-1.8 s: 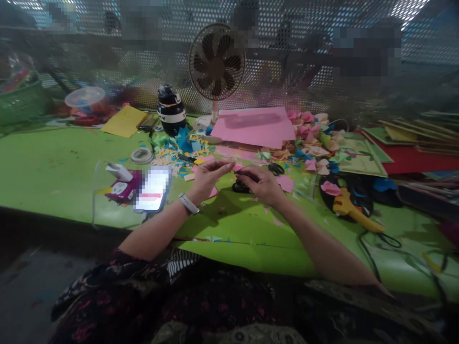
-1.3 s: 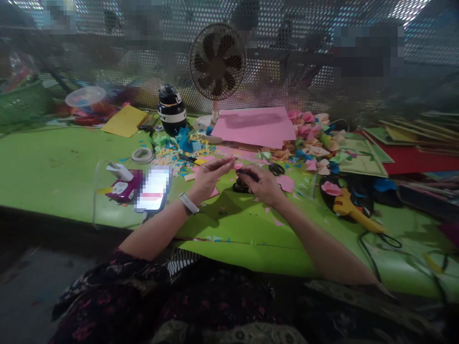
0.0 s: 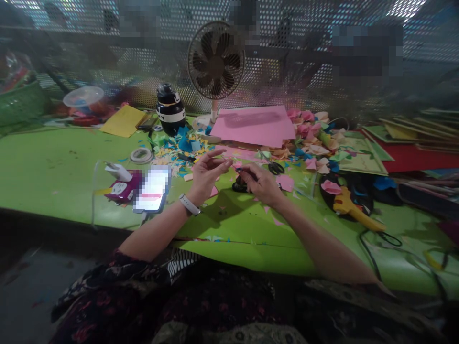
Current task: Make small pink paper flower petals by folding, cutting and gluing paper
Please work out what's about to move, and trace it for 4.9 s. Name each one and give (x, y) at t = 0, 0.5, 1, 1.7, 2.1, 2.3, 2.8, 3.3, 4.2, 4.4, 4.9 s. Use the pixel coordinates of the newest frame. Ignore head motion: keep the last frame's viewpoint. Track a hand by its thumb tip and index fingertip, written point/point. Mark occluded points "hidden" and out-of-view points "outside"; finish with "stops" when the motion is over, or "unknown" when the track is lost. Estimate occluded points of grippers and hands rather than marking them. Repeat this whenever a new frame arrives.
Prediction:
blue pen: (247, 173) (248, 171) (252, 173) (252, 175) (249, 178) (263, 163) (262, 163) hidden hidden hidden (262, 174)
left hand: (232, 162)/(224, 152) (221, 153)/(214, 141) (240, 174)/(240, 159) (233, 158)/(235, 171) (240, 168)/(234, 170) (236, 163)/(230, 166) (235, 164)/(231, 166) (239, 167)/(238, 159) (240, 172)/(242, 159) (239, 168)/(241, 162) (217, 149)/(217, 147)
right hand: (238, 172)/(236, 173) (244, 170)/(243, 174) (242, 172)/(239, 167) (244, 173)/(237, 169) (239, 179)/(234, 173) (253, 162)/(252, 160) (265, 171)/(260, 168) (247, 169)/(243, 169) (241, 179)/(237, 174) (240, 179)/(237, 176) (263, 158)/(262, 155)

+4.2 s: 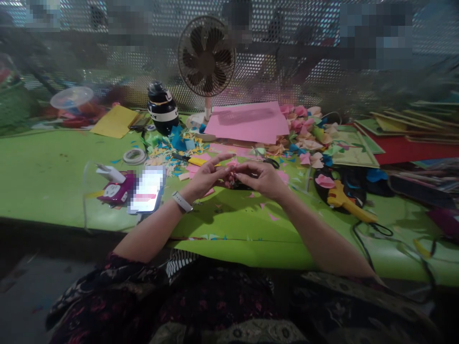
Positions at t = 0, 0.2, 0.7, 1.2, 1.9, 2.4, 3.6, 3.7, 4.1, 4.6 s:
folded pink paper petal: (233, 167) (233, 167) (235, 166) (235, 166) (235, 166) (234, 166) (218, 165) (218, 166) (221, 163) (233, 164)
left hand: (234, 169)/(236, 156) (232, 166)/(235, 159) (211, 147)/(210, 145) (207, 144)/(203, 141) (214, 163)/(215, 159) (222, 164)/(226, 165) (210, 162)/(212, 157) (211, 162)/(213, 158) (215, 163)/(215, 159) (227, 169)/(224, 165)
right hand: (235, 176)/(231, 171) (234, 176)/(232, 173) (256, 155)/(256, 152) (271, 145)/(272, 143) (262, 149)/(262, 147) (249, 160)/(249, 158) (234, 168)/(230, 168) (236, 168)/(231, 168) (235, 156)/(233, 155) (237, 166)/(234, 162)

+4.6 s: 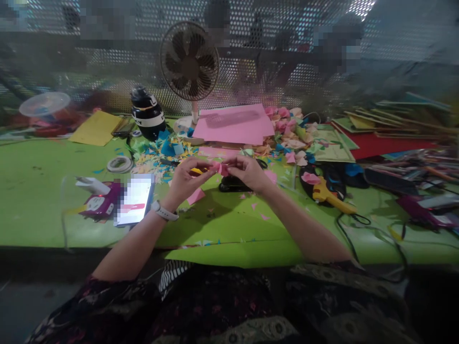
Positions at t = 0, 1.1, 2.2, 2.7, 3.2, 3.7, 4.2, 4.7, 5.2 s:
yellow hot glue gun: (328, 196) (328, 196) (328, 196) (328, 196) (325, 194) (335, 191) (350, 176) (230, 169) (230, 171)
folded pink paper petal: (222, 168) (212, 164) (195, 150) (199, 153) (199, 153) (199, 157) (201, 159) (201, 161) (203, 164)
left hand: (216, 173)/(213, 169) (213, 170)/(209, 168) (196, 156)/(192, 157) (200, 158)/(196, 160) (200, 157)/(197, 159) (204, 161)/(199, 163) (205, 163)/(201, 164) (208, 165)/(201, 166) (209, 168)/(204, 168)
right hand: (226, 169)/(223, 165) (238, 158)/(238, 157) (263, 157)/(262, 158) (306, 156)/(303, 156) (332, 200)/(330, 194) (334, 197)/(336, 195) (321, 185)/(330, 181) (221, 180)/(226, 177) (222, 181)/(221, 171)

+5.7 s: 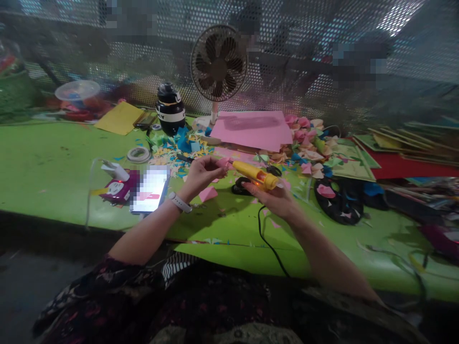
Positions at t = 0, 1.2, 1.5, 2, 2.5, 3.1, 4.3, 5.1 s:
yellow hot glue gun: (255, 175) (255, 175) (256, 175) (262, 177) (350, 203) (343, 211) stops
folded pink paper petal: (224, 164) (226, 164) (226, 164) (226, 162) (227, 159) (226, 156) (223, 155) (229, 164)
left hand: (229, 169)/(222, 168) (230, 169)/(222, 169) (230, 169)/(222, 169) (230, 167)/(221, 167) (227, 164)/(220, 163) (225, 163)/(220, 163) (224, 160)/(218, 162) (230, 172)/(225, 169)
right hand: (242, 185)/(238, 176) (242, 185)/(239, 177) (243, 184)/(240, 176) (249, 187)/(246, 177) (329, 207)/(343, 208) (340, 207)/(342, 204) (237, 172)/(236, 173) (237, 169)/(237, 171)

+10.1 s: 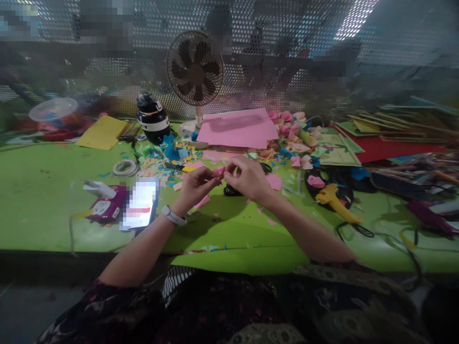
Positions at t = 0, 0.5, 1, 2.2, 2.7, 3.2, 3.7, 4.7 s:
folded pink paper petal: (219, 173) (222, 169) (222, 169) (220, 163) (218, 166) (248, 151) (288, 146) hidden
left hand: (223, 180)/(216, 179) (220, 175)/(215, 175) (217, 176)/(219, 168) (210, 169)/(205, 161) (215, 170)/(209, 160) (210, 167)/(205, 159) (202, 162)/(196, 154) (168, 144)/(159, 134)
right hand: (225, 172)/(229, 174) (232, 166)/(233, 166) (230, 175)/(223, 172) (230, 165)/(226, 166) (225, 168)/(222, 160) (260, 153)/(255, 148) (283, 153)/(281, 149) (201, 182)/(198, 182)

